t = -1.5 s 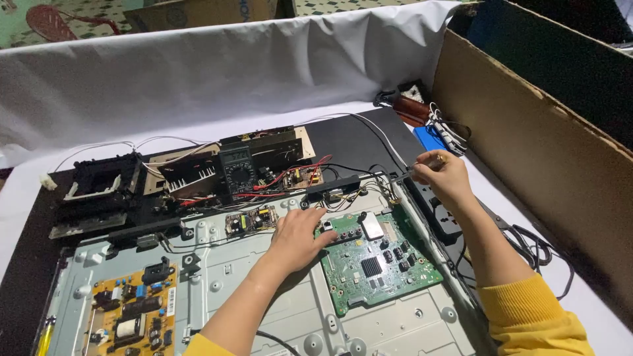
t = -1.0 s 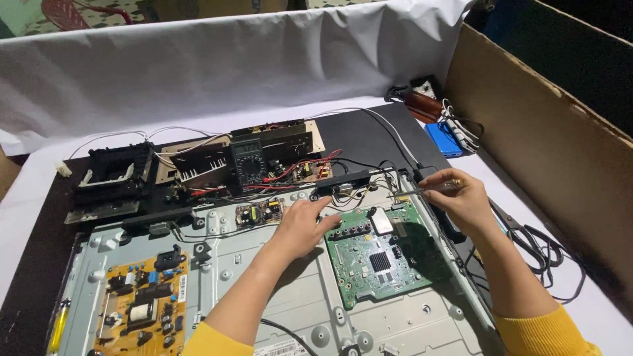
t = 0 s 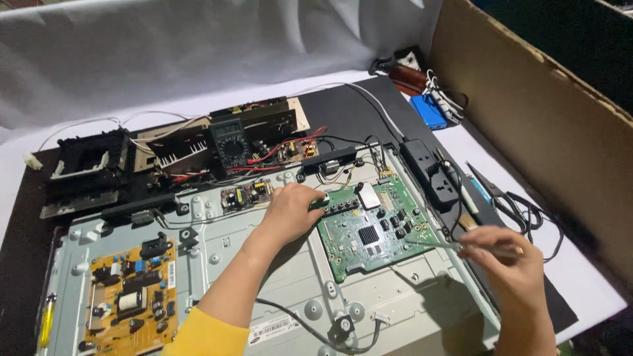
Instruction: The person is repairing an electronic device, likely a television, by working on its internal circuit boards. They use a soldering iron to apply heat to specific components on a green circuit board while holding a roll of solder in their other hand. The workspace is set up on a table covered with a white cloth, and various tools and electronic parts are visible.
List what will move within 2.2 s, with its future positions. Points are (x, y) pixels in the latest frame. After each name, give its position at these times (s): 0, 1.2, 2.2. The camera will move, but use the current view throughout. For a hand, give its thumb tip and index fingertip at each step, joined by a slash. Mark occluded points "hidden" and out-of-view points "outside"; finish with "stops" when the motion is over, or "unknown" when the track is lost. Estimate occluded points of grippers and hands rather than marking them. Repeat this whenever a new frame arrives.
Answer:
clear-handled tester screwdriver: (467, 247) (397, 304) (401, 303)
right hand: (470, 253)/(477, 245) (413, 312)/(417, 304) (520, 289)/(520, 279)

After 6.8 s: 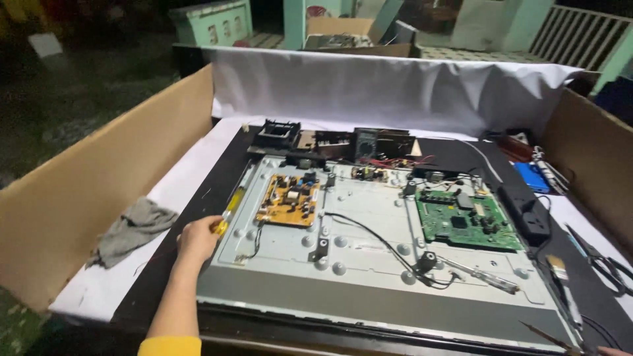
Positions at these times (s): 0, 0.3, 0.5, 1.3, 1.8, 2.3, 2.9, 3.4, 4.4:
white-handled soldering iron: hidden outside outside outside outside outside outside outside (600, 183)
yellow solder spool: (219, 227) (261, 214) (400, 292) outside outside outside outside (519, 306) (467, 171)
left hand: (216, 236)/(221, 218) (265, 230)/(266, 206) (393, 302)/(402, 276) outside outside outside outside (518, 302)/(530, 292) (469, 169)/(475, 166)

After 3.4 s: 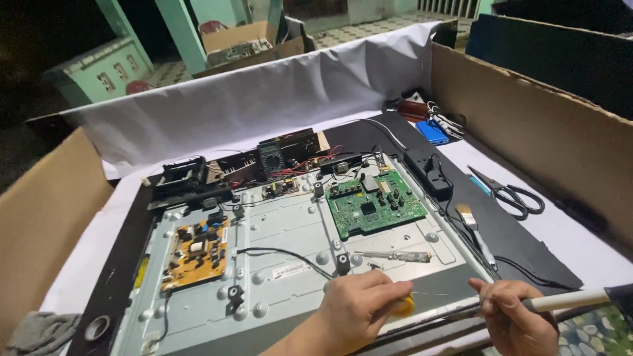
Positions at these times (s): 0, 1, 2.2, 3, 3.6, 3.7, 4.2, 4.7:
white-handled soldering iron: (549, 303) (473, 143) (486, 139) (454, 141) (433, 150) (432, 150) (428, 154) (425, 153)
yellow solder spool: (402, 305) (361, 164) (355, 162) (363, 169) (361, 169) (361, 169) (361, 168) (357, 166)
left hand: (401, 301)/(408, 287) (362, 162)/(367, 157) (357, 161)/(361, 153) (360, 168)/(368, 162) (357, 169)/(365, 163) (357, 169)/(365, 163) (357, 169)/(364, 163) (351, 168)/(359, 163)
right hand: (502, 295)/(500, 308) (444, 144)/(451, 140) (446, 149)/(458, 143) (428, 140)/(429, 150) (417, 154)/(420, 149) (416, 156)/(418, 150) (411, 162)/(412, 155) (408, 160)/(408, 154)

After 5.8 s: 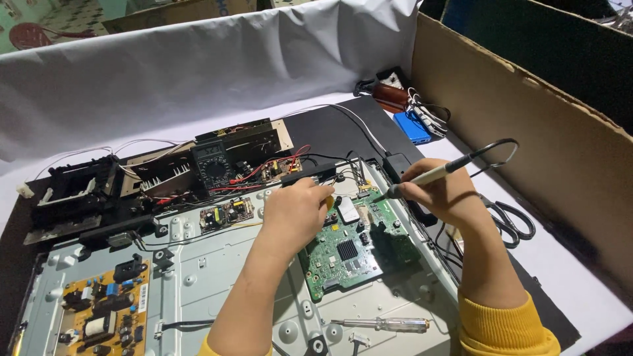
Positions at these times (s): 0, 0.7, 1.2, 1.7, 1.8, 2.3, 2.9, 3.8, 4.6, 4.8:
white-handled soldering iron: (423, 180) (413, 181) (417, 180) (415, 181) (419, 180) (418, 184) (416, 186) (405, 178) (421, 179) (427, 188)
yellow solder spool: (327, 202) (333, 204) (337, 205) (336, 205) (335, 203) (337, 207) (336, 207) hidden (340, 207) hidden
left hand: (322, 204)/(331, 194) (327, 208)/(335, 197) (331, 206)/(338, 197) (332, 206)/(339, 198) (331, 205)/(337, 197) (334, 207)/(340, 199) stops
right hand: (399, 185)/(400, 178) (392, 187)/(392, 180) (396, 187)/(396, 180) (396, 187)/(396, 181) (398, 188)/(397, 181) (397, 193)/(397, 187) (393, 194)/(395, 187) (377, 190)/(381, 187) (383, 185)/(391, 189) (390, 186)/(395, 192)

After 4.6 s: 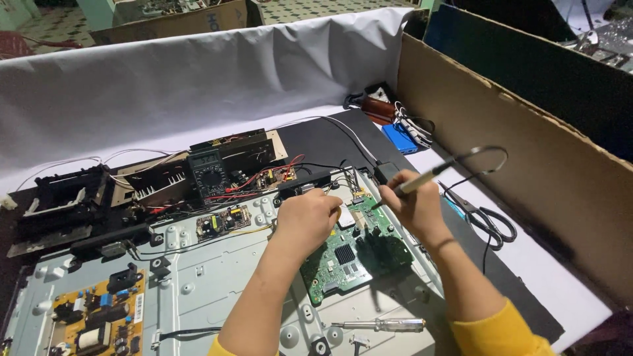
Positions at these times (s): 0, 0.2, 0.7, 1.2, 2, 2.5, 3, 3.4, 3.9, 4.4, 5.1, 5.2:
white-handled soldering iron: (412, 185) (418, 193) (420, 194) (419, 196) stops
right hand: (377, 191)/(384, 194) (384, 191)/(388, 198) (393, 192)/(392, 198) stops

